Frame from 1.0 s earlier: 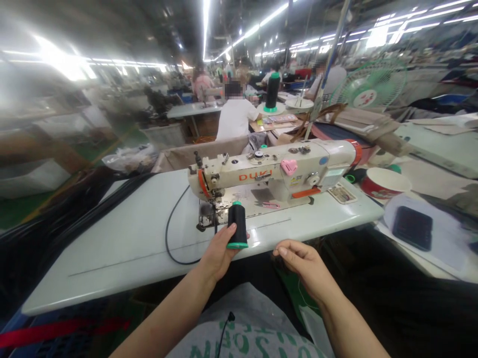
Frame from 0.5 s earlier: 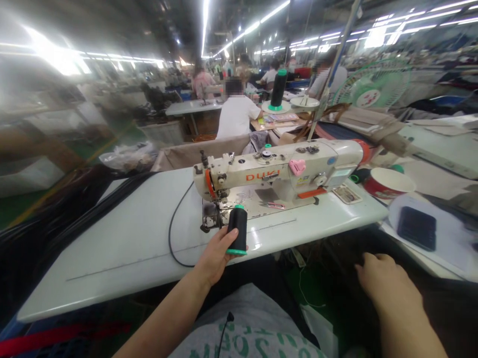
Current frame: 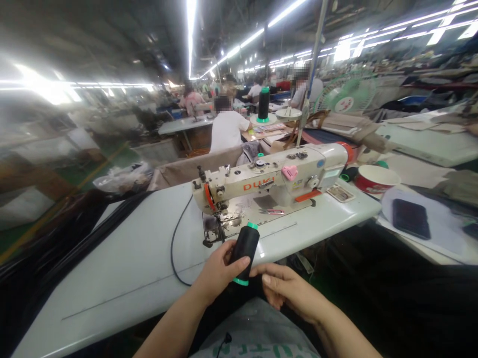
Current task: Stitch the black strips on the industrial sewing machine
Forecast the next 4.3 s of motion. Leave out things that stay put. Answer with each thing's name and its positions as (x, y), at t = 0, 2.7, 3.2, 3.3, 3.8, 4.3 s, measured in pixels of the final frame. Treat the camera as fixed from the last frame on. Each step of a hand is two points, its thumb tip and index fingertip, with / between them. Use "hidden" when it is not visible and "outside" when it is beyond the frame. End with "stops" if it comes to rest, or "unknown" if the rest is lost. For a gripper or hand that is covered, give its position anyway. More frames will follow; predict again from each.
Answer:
black thread cone with green core: (246, 253) (293, 79) (292, 87) (292, 89) (291, 98) (291, 98)
right hand: (262, 272)/(252, 271) (279, 64)/(294, 59) unknown

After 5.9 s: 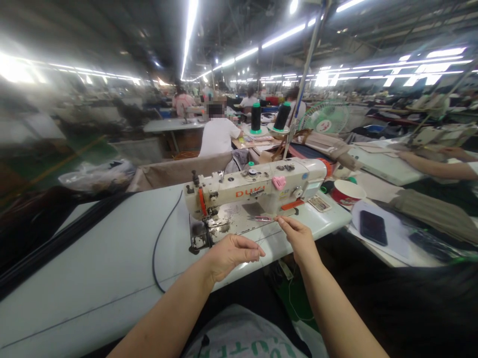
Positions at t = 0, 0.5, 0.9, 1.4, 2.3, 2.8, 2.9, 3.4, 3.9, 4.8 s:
thin black thread strand: (270, 236) (264, 238) (262, 242) (260, 221) (264, 204) (252, 203) (252, 202) (261, 212) (268, 202) (271, 222)
left hand: (263, 255)/(261, 252) (259, 240)/(257, 239) (266, 242)/(262, 240) (261, 226)/(263, 224) (262, 204)/(264, 208) (255, 197)/(252, 195) (254, 196)/(249, 195) (260, 216)/(259, 217) (263, 235)/(264, 214) (248, 241)/(243, 263)
right hand: (278, 218)/(276, 218) (271, 231)/(269, 238) (259, 245)/(262, 248) (267, 228)/(258, 229) (263, 201)/(266, 208) (260, 208)/(252, 206) (258, 208)/(250, 204) (266, 210)/(267, 215) (270, 194)/(272, 197) (303, 185)/(299, 184)

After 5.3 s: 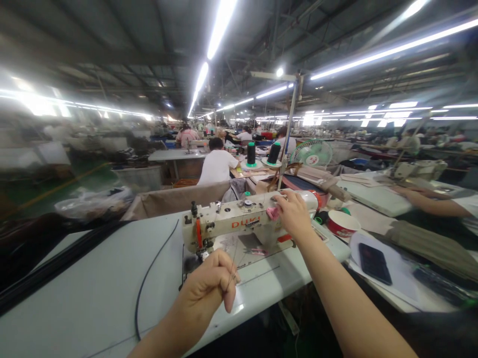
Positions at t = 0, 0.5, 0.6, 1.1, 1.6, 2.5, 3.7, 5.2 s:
thin black thread strand: (254, 239) (254, 227) (259, 219) (247, 246) (241, 267) (244, 264) (261, 229) (242, 290)
left hand: (231, 280)/(226, 312) (231, 240)/(240, 252) (235, 222)/(245, 223) (244, 232)/(244, 231) (247, 257)/(253, 251) (230, 269)/(239, 271) (257, 256)/(261, 257) (242, 272)/(251, 276)
right hand: (279, 204)/(273, 199) (275, 211)/(275, 216) (272, 219)/(272, 225) (258, 258)/(259, 264) (232, 288)/(234, 296) (254, 268)/(251, 277) (265, 204)/(266, 206) (234, 328)/(234, 336)

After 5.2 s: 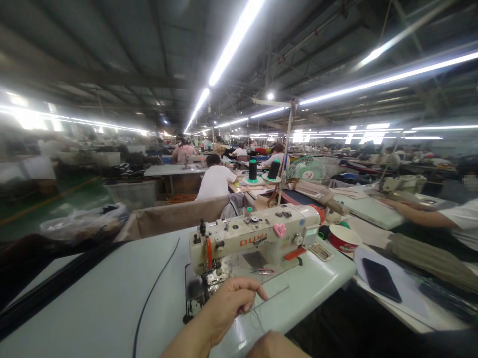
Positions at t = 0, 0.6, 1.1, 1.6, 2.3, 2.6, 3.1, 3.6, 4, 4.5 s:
small thread snips: (263, 271) (263, 271) (263, 271) (263, 271) (266, 269) (282, 268) (280, 249) (261, 244) (261, 258) (256, 251)
thin black thread strand: (258, 316) (256, 319) (266, 307) (262, 302) (240, 327) (236, 335) (235, 331) (236, 334) hidden hidden
left hand: (257, 295)/(266, 299) (257, 295)/(265, 293) (257, 325)/(265, 332) (241, 327)/(247, 333) outside outside outside outside outside outside
right hand: outside outside (278, 298)/(273, 304) (283, 279)/(274, 277) (271, 273)/(266, 275) (283, 263)/(278, 274) (281, 245)/(280, 261) (260, 240)/(262, 257) (260, 250)/(262, 268) (252, 239)/(257, 257)

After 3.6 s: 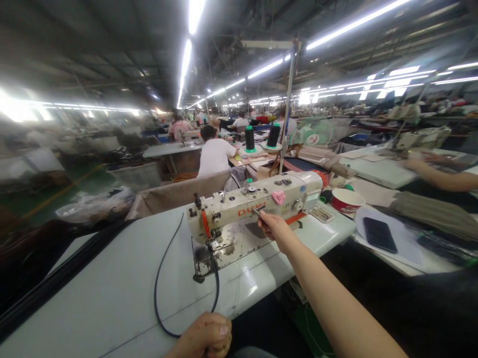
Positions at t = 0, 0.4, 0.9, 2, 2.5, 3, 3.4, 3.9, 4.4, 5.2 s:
small thread snips: (258, 213) (258, 225) (253, 219) (255, 256) hidden hidden hidden hidden hidden hidden
black strip: (155, 291) (155, 291) (155, 291) (155, 291) (181, 324) outside outside (229, 325) (214, 295) (190, 303)
left hand: (230, 324)/(213, 343) (230, 326)/(213, 344) (229, 326)/(213, 344) outside outside outside (192, 312)/(200, 299) (216, 274)/(220, 267) (211, 269)/(216, 258) (201, 257)/(206, 255)
right hand: (257, 209)/(261, 224) (258, 218)/(261, 234) (249, 209)/(255, 224) (246, 259)/(262, 266) (223, 281)/(216, 284) (216, 295)/(209, 287) (216, 299)/(212, 289) (238, 280)/(221, 275) (255, 249)/(249, 239) (227, 273)/(222, 258)

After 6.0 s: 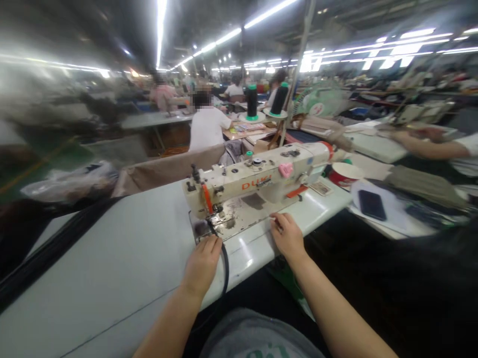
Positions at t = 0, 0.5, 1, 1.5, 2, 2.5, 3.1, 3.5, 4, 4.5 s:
black strip: (226, 268) (222, 274) (226, 267) (227, 273) (221, 252) (213, 229) (206, 223) (203, 221) hidden hidden
black strip: hidden hidden (410, 270) (364, 271) (380, 259) (368, 252) (332, 216) (281, 234) (221, 249) (217, 239)
left hand: (212, 248)/(222, 240) (213, 254)/(222, 242) (212, 253)/(219, 242) (212, 252)/(221, 240) (215, 250)/(219, 241) (217, 245)/(220, 239) (210, 240)/(216, 232) (207, 238)/(212, 229) unknown
right hand: (274, 221)/(270, 215) (380, 272)/(375, 269) (393, 261)/(397, 267) (336, 272)/(343, 278) (350, 250)/(347, 257) (341, 245)/(338, 249) (311, 239)/(314, 237) (280, 258)/(279, 252) (228, 259)/(221, 248) (223, 248)/(218, 239)

